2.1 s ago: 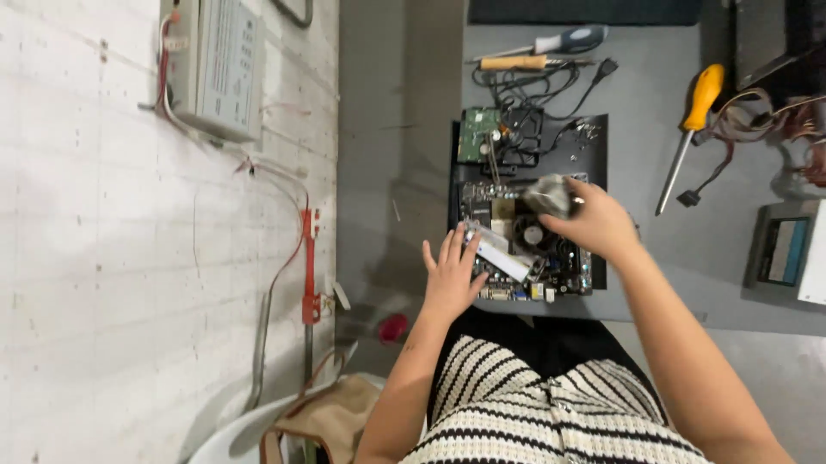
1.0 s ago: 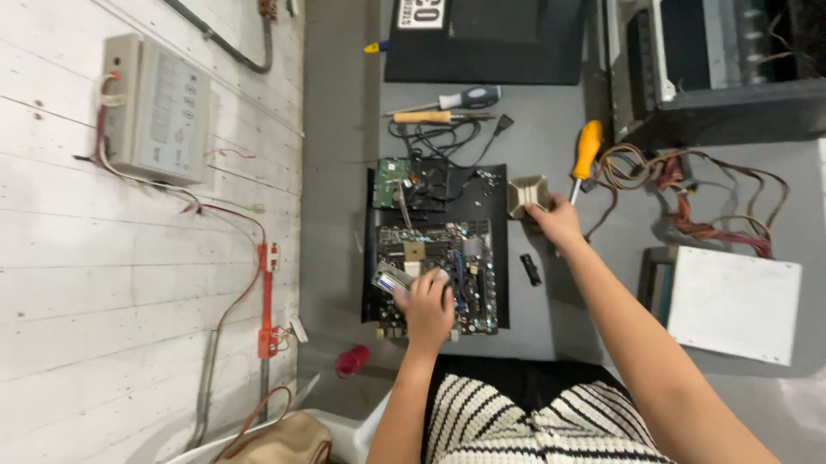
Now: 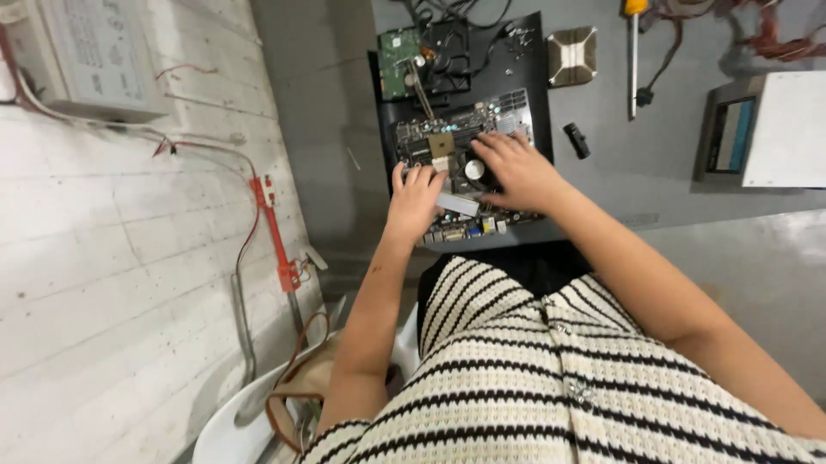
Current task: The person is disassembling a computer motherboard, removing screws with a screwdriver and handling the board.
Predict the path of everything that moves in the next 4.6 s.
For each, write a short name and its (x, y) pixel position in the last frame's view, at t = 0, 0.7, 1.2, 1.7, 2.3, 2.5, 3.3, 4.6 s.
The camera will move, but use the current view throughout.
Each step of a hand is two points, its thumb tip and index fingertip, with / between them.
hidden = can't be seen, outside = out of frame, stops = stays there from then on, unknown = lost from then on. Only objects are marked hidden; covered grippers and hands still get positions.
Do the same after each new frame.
black cooling fan: (475, 170) (574, 65) stops
RAM stick with metal I/O shield: (454, 205) (455, 205) (480, 166) (524, 163) (643, 172) (639, 168) stops
square CPU chip: (441, 144) (441, 144) (441, 144) (441, 144) (441, 144) (441, 144) (441, 149) (445, 179)
left hand: (440, 216)/(444, 182) (439, 213)/(439, 192) (487, 190)/(464, 171) (517, 185)/(499, 156) (552, 181)/(544, 161) (468, 186)/(456, 164) (436, 157)/(431, 141) (441, 192)/(431, 173)
right hand: (486, 207)/(473, 150) (571, 100)/(586, 32) (512, 160)/(508, 114) (529, 166)/(526, 161) (635, 166)/(661, 150) (636, 161)/(661, 142) (541, 183)/(539, 160) (457, 181)/(461, 174)

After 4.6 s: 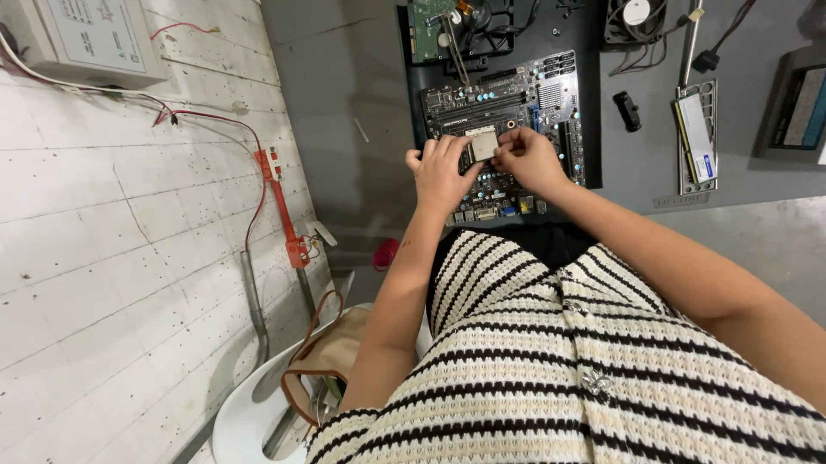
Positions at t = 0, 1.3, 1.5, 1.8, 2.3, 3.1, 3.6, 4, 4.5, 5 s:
left hand: (478, 162)/(468, 141) (483, 158)/(481, 144) (482, 159)/(482, 143) (482, 157)/(481, 141) (479, 157)/(482, 141) (482, 158)/(481, 144) (483, 159)/(481, 147) (484, 160)/(482, 147) (483, 159)/(481, 147) (484, 159)/(485, 134)
right hand: (496, 150)/(500, 142) (504, 162)/(510, 151) (504, 151)/(510, 146) (501, 129)/(498, 116) (489, 121)/(498, 115) (501, 141)/(503, 135) (521, 166)/(505, 158) (515, 170)/(505, 159) (514, 174)/(504, 166) (518, 183)/(506, 163)

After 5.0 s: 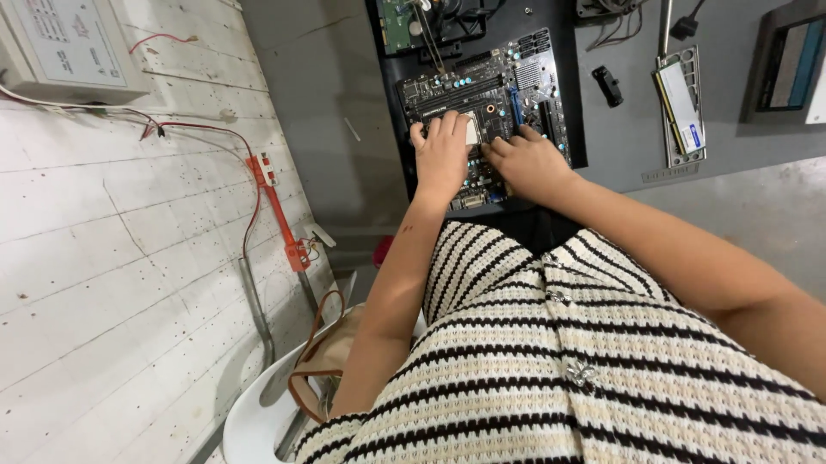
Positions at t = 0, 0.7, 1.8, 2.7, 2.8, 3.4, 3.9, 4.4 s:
black motherboard: (483, 122) (483, 122) (495, 136) (554, 117) (562, 115) (581, 99) (589, 102) (595, 99)
thin metal retention clip: (430, 43) (430, 43) (430, 43) (430, 43) (435, 63) (409, 17) (410, 35) (410, 35)
left hand: (468, 148)/(467, 123) (437, 164)/(425, 142) (432, 143)/(417, 141) (474, 109)/(474, 90) (453, 96)/(438, 86) (418, 44)/(404, 43) (466, 181)/(448, 138) (486, 173)/(475, 132)
right hand: (504, 170)/(490, 151) (576, 134)/(580, 103) (632, 107)/(675, 73) (539, 189)/(551, 95) (547, 188)/(561, 93) (582, 175)/(592, 83) (604, 168)/(603, 94) (610, 167)/(611, 92)

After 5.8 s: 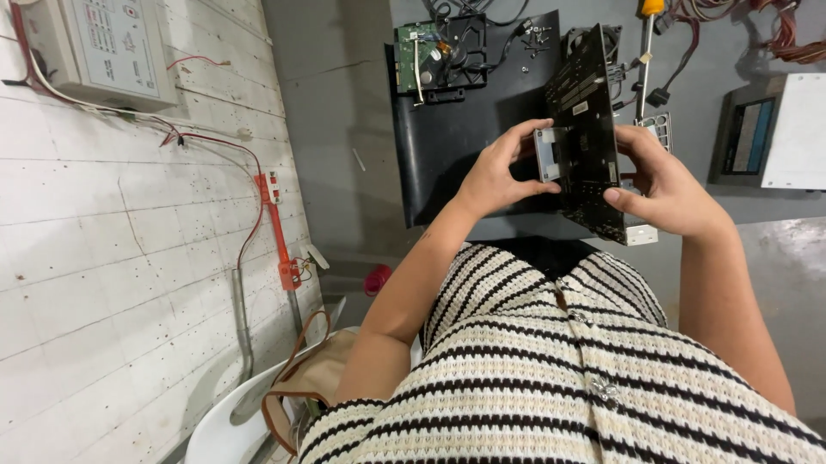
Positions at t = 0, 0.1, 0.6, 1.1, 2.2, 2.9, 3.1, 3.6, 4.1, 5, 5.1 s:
black motherboard: (587, 139) (589, 140) (593, 135) (594, 137) (588, 139) (560, 144) (532, 149) (503, 162) (505, 169) (514, 169) (514, 168)
rectangular metal backplate: (546, 153) (548, 151) (559, 142) (563, 142) (586, 145) hidden hidden hidden hidden hidden hidden
left hand: (559, 189)/(550, 123) (561, 186)/(551, 120) (574, 178)/(561, 107) (584, 173)/(570, 101) (596, 171)/(583, 107) (556, 169)/(550, 130) (524, 151)/(515, 123) (445, 166)/(440, 146) (425, 176)/(429, 157) (439, 171)/(441, 159) (438, 171)/(439, 161)
right hand: (607, 190)/(603, 129) (607, 191)/(601, 128) (607, 191)/(601, 128) (614, 189)/(606, 127) (599, 191)/(595, 129) (553, 206)/(557, 142) (512, 213)/(525, 148) (561, 129)/(568, 105) (575, 140)/(566, 138) (592, 162)/(570, 158) (593, 158)/(572, 156)

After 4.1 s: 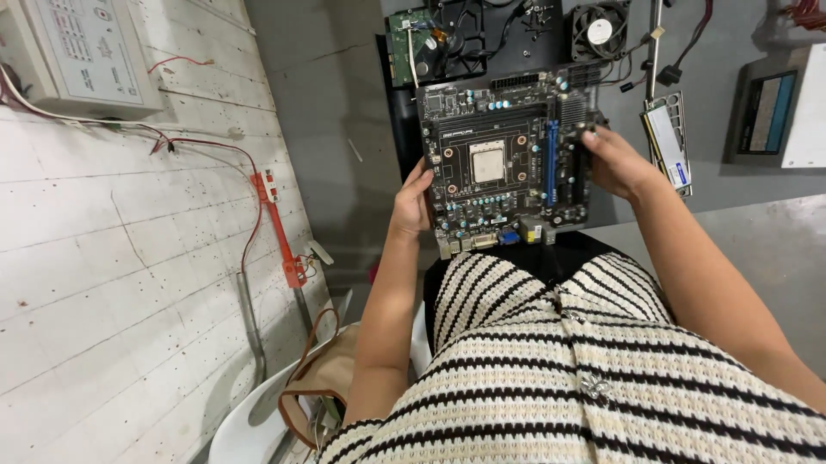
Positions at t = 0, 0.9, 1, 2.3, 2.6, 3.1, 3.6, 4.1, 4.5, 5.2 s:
black motherboard: (508, 161) (517, 157) (516, 156) (497, 150) stops
left hand: (426, 175)/(429, 153) (439, 166)/(440, 153) (437, 165)/(438, 153) (432, 161)/(426, 158) (429, 158)/(423, 146) (485, 156)/(478, 142) (489, 165)/(479, 141) (430, 180)/(420, 148) (455, 175)/(441, 134) (450, 179)/(437, 136)
right hand: (582, 131)/(572, 126) (598, 147)/(575, 143) (599, 143)/(576, 141) (521, 174)/(502, 156) (517, 173)/(501, 156) (523, 176)/(502, 151) (518, 172)/(498, 152) (519, 167)/(502, 152) (519, 170)/(502, 153) (514, 177)/(499, 151)

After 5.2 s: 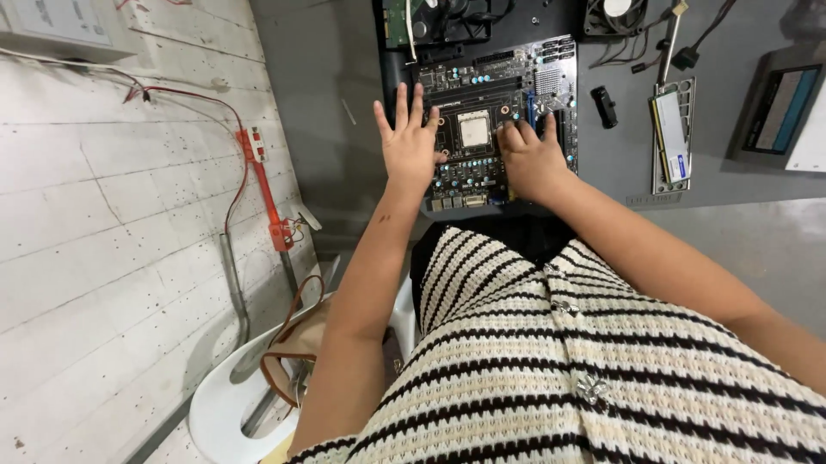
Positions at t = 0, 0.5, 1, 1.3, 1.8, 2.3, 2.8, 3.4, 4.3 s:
black plastic mounting bracket: (439, 53) (439, 53) (439, 53) (439, 53) (439, 53) hidden hidden (440, 35) (509, 130)
left hand: (447, 160)/(437, 112) (446, 162)/(436, 111) (478, 155)/(481, 118) (498, 155)/(499, 131) (493, 128)/(495, 115) (437, 71)/(447, 65) (445, 58)/(449, 60) (434, 61)/(433, 53) (500, 131)/(516, 124)
right hand: (514, 162)/(501, 133) (543, 161)/(501, 121) (546, 143)/(511, 133) (526, 146)/(513, 135) (514, 143)/(519, 143) (525, 148)/(515, 139) (535, 159)/(513, 134) (537, 162)/(514, 133) (531, 151)/(513, 142)

